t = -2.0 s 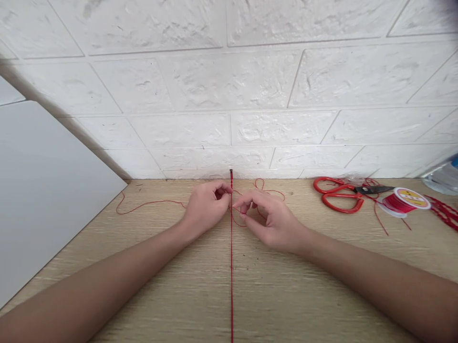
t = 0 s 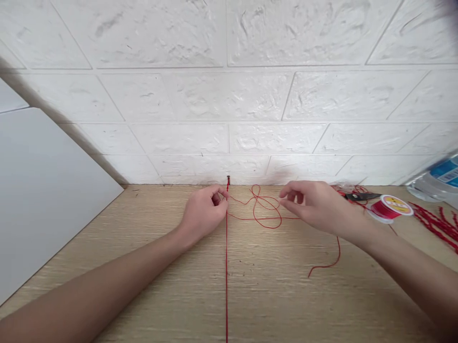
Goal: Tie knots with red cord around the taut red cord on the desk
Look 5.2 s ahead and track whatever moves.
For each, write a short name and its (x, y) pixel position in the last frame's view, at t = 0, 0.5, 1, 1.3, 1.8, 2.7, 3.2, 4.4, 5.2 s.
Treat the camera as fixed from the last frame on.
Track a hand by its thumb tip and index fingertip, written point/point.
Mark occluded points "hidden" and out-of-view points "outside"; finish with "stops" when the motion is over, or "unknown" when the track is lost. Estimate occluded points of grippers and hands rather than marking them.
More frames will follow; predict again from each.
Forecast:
thin red knotting cord: (236, 200) (235, 200) (234, 200) (235, 199) (235, 200) (232, 198) (233, 198) (231, 197) (226, 199)
left hand: (223, 202)/(228, 200) (222, 202)/(226, 197) (221, 201)/(225, 189) (221, 201)/(225, 191) (221, 200)/(227, 201) (222, 201)/(228, 203) (225, 202)/(228, 205) (224, 190)/(223, 194) (190, 223)/(173, 228)
right hand: (284, 201)/(283, 201) (275, 185)/(276, 188) (299, 162)/(307, 156) (244, 242)/(239, 246) (249, 244)/(243, 243) (241, 241)/(230, 218) stops

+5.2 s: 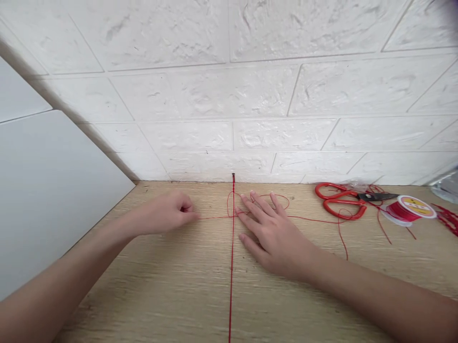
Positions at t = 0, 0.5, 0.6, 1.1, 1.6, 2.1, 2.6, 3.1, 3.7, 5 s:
left hand: (195, 218)/(179, 221) (177, 188)/(169, 191) (197, 193)/(193, 191) (204, 201)/(198, 207) (218, 219)/(215, 208) (218, 218)/(217, 197) (218, 217)/(217, 197) (211, 216)/(220, 203) (215, 217)/(210, 209) (205, 199)/(204, 203)
right hand: (242, 236)/(235, 213) (243, 237)/(236, 213) (243, 237)/(236, 212) (244, 236)/(235, 212) (243, 236)/(235, 212) (244, 236)/(235, 212) (247, 226)/(247, 196) (249, 221)/(244, 198) (248, 226)/(242, 201) unknown

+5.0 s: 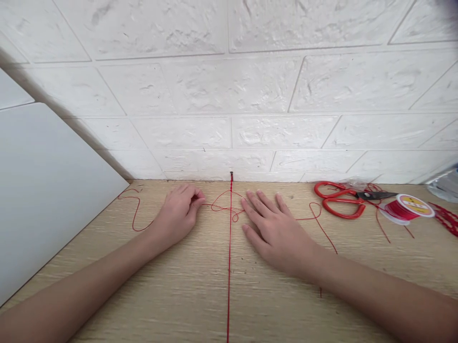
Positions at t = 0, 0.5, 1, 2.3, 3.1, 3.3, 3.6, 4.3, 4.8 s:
thin red knotting cord: (225, 193) (225, 193) (225, 193) (226, 193) (227, 212) stops
left hand: (202, 199)/(201, 203) (207, 202)/(204, 206) (205, 201)/(203, 202) (192, 205)/(190, 207) (209, 210)/(205, 211) (210, 214)/(206, 217) (215, 218)/(211, 219) (213, 214)/(208, 218) (214, 214)/(210, 216)

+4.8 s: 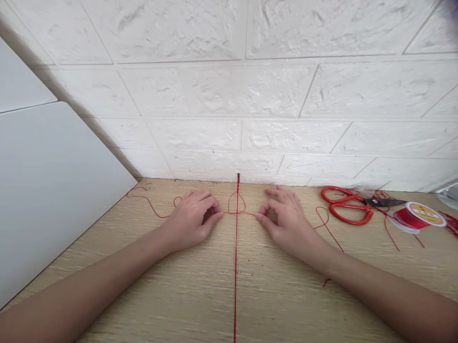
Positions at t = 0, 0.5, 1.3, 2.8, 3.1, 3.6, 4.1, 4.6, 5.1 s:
thin red knotting cord: (235, 212) (236, 206) (236, 204) (237, 200) (236, 200) (238, 197) stops
left hand: (221, 214)/(216, 216) (211, 206)/(205, 212) (210, 199)/(207, 201) (226, 206)/(228, 192) (231, 202)/(230, 204) (230, 199)/(228, 196) (230, 196)/(228, 200) stops
right hand: (259, 215)/(263, 217) (271, 211)/(274, 217) (270, 211)/(270, 210) (250, 208)/(248, 194) (242, 202)/(243, 202) (245, 200)/(246, 199) (246, 196)/(247, 200) stops

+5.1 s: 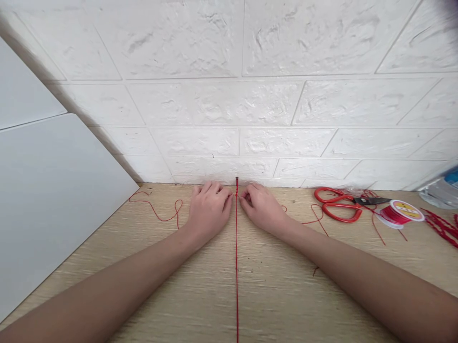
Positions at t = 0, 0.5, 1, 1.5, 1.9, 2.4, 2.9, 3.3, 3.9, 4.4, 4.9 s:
left hand: (231, 197)/(229, 199) (231, 197)/(230, 199) (231, 197)/(228, 208) (230, 199)/(227, 210) (229, 199)/(226, 210) (231, 199)/(227, 211) (233, 202)/(226, 213) (234, 203)/(228, 213) (230, 208)/(225, 220) (243, 226)/(236, 233) (252, 236)/(237, 243)
right hand: (243, 197)/(244, 201) (240, 197)/(242, 201) (244, 197)/(245, 205) (243, 198)/(244, 205) (243, 198)/(243, 204) (244, 197)/(247, 205) (243, 200)/(246, 204) (247, 204)/(246, 205) (244, 198)/(247, 209) (235, 202)/(244, 205) (244, 201)/(247, 208)

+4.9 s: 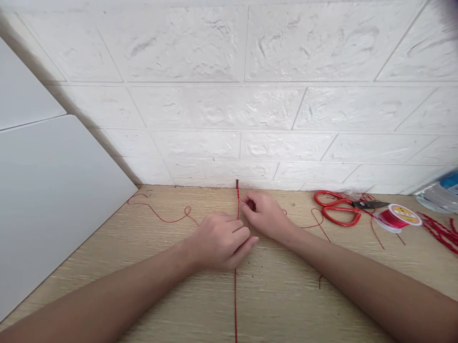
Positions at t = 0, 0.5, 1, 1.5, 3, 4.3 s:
left hand: (253, 240)/(237, 247) (237, 213)/(237, 214) (238, 213)/(245, 207) (238, 213)/(249, 205) (240, 211)/(249, 207) (234, 210)/(228, 211)

